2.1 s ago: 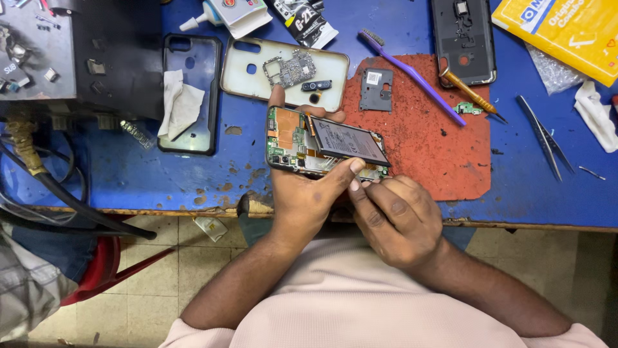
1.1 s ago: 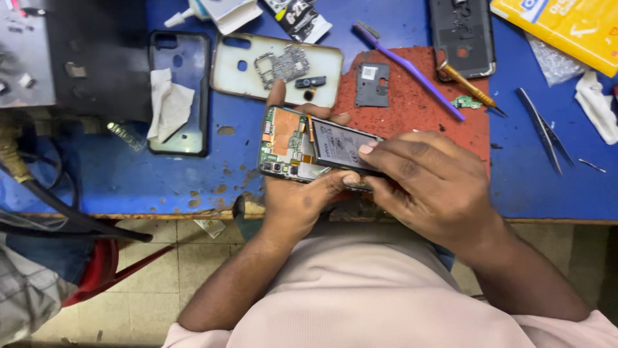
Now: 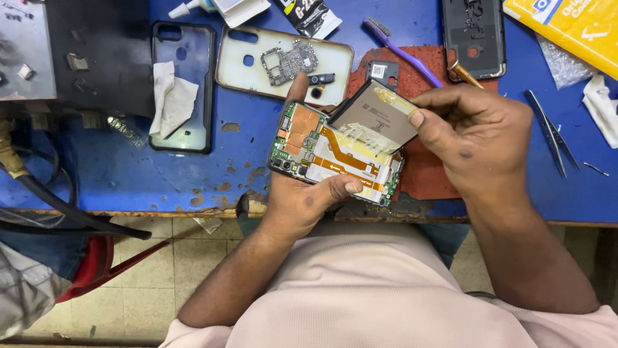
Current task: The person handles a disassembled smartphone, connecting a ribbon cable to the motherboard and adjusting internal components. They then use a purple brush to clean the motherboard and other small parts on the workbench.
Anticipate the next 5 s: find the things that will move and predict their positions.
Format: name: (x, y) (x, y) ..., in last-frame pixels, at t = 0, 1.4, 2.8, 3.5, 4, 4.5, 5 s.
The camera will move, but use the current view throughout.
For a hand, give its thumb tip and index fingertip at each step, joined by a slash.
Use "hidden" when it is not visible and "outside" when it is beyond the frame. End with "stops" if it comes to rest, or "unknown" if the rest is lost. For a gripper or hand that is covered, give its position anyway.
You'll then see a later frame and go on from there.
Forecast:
disassembled smartphone: (336, 155) (330, 188) (337, 192) (333, 193) (334, 191) (335, 192) (324, 188)
flat phone battery: (378, 117) (402, 95) stops
straight orange ribbon cable: (346, 173) (323, 207) (328, 212) (324, 214) (323, 211) (328, 214) (327, 216)
left hand: (357, 184)/(299, 87) (262, 147)/(350, 94) (302, 155)/(363, 115) (294, 156)/(361, 115) (288, 150)/(362, 110) (293, 152)/(361, 114) (271, 140)/(348, 111)
right hand: (414, 113)/(417, 100) (407, 135)/(413, 128) (345, 185)/(347, 168) (337, 192)/(339, 179) (337, 192)/(333, 177) (336, 184)/(339, 176) (342, 230)/(348, 222)

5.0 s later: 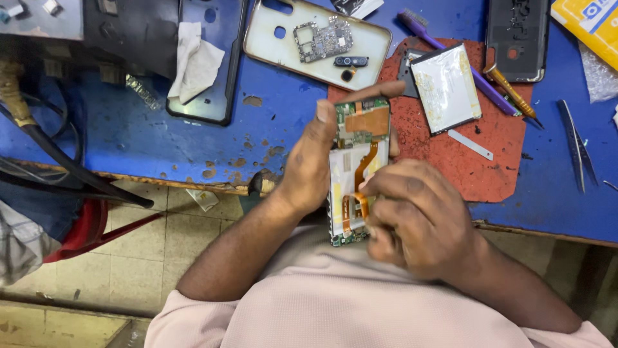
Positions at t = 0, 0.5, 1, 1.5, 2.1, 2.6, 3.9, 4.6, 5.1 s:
disassembled smartphone: (359, 170) (360, 164) (360, 164) (358, 164) (359, 163) (365, 153) (372, 120) stops
straight orange ribbon cable: (357, 200) (370, 218) (371, 222) (390, 223) (394, 222) (398, 218) (409, 179) (409, 176) (405, 170)
left hand: (319, 108)/(395, 92) (313, 96)/(397, 79) (316, 101)/(391, 84) (314, 99)/(393, 79) (321, 97)/(393, 82) (331, 80)/(372, 89) (357, 152)/(354, 138) (354, 203)/(355, 193) (357, 199)/(358, 190)
right hand: (370, 216)/(381, 209) (391, 243)/(405, 229) (345, 215)/(349, 199) (357, 222)/(368, 210) (360, 223)/(376, 211) (359, 209)/(368, 201) (381, 172)/(380, 158) (378, 178)/(385, 160) (377, 173)/(382, 155)

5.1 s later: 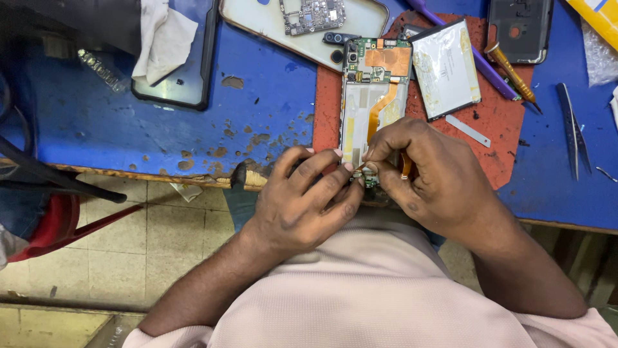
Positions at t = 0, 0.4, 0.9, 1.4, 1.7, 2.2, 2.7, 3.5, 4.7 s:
straight orange ribbon cable: (407, 166) (402, 166) (390, 167) (364, 203) (384, 206) (382, 198) (382, 198) (383, 195) hidden
left hand: (354, 196)/(355, 186) (353, 199)/(355, 186) (351, 196)/(352, 186) (348, 194)/(350, 184) (345, 192)/(347, 185) (340, 196)/(338, 197) (339, 200)/(337, 198) (337, 197)/(339, 196) (334, 195)/(354, 171)
right hand: (375, 168)/(382, 150) (371, 177)/(383, 156) (370, 169)/(375, 138) (377, 184)/(357, 171) (378, 212)/(362, 191) (375, 191)/(358, 174) (367, 192)/(358, 178) (360, 189)/(358, 172) (422, 151)/(439, 136)

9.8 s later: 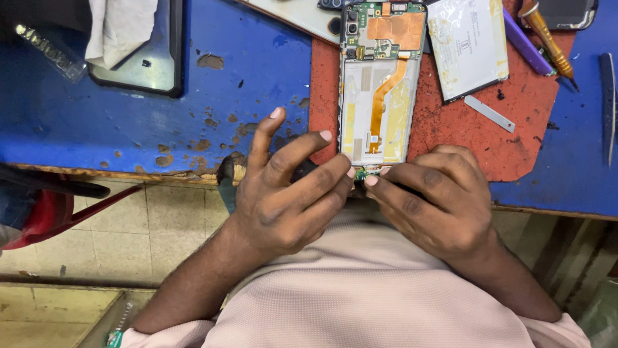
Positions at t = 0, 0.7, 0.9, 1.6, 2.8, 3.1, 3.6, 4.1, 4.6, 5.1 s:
left hand: (348, 184)/(345, 180) (325, 178)/(334, 160) (328, 185)/(339, 163) (349, 183)/(338, 175) (343, 187)/(349, 168) (350, 186)/(353, 172) (353, 193)/(353, 176) (352, 192)/(355, 174) (349, 190)/(351, 173) (347, 192)/(352, 173)
right hand: (370, 192)/(373, 176) (372, 190)/(373, 177) (373, 191)/(372, 177) (369, 189)/(366, 175) (379, 192)/(368, 179) (380, 195)/(366, 179) (394, 191)/(383, 177) (375, 188)/(366, 175) (382, 191)/(375, 176) (375, 194)/(372, 181)

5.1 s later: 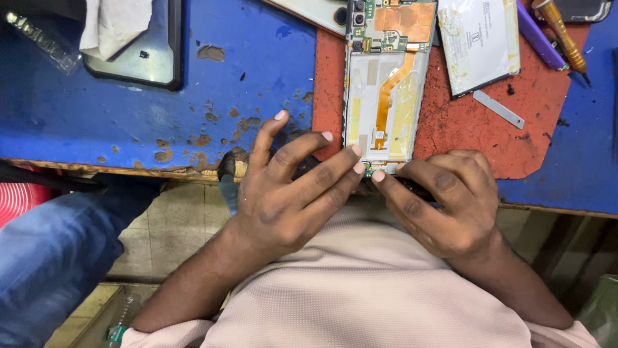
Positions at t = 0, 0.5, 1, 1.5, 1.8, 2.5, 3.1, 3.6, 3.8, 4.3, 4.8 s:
disassembled smartphone: (388, 88) (388, 88) (388, 88) (388, 88) (388, 88) (388, 88) (388, 88) (388, 88) (388, 88) (392, 89) (399, 81)
left hand: (350, 188)/(356, 169) (345, 193)/(351, 177) (346, 192)/(350, 174) (340, 193)/(353, 175) (339, 194)/(353, 174) (342, 194)/(353, 176) (342, 192)/(353, 177) (341, 192)/(353, 179) (339, 192)/(352, 179) (330, 189)/(349, 167) (306, 181)/(309, 168)
right hand: (380, 189)/(377, 177) (382, 187)/(381, 176) (380, 185)/(382, 175) (383, 184)/(384, 174) (382, 187)/(385, 179) (385, 188)/(389, 178) (407, 185)/(407, 175) (436, 156)/(447, 143) (433, 147)/(443, 133) (349, 164)/(401, 78) (380, 155)/(446, 62)

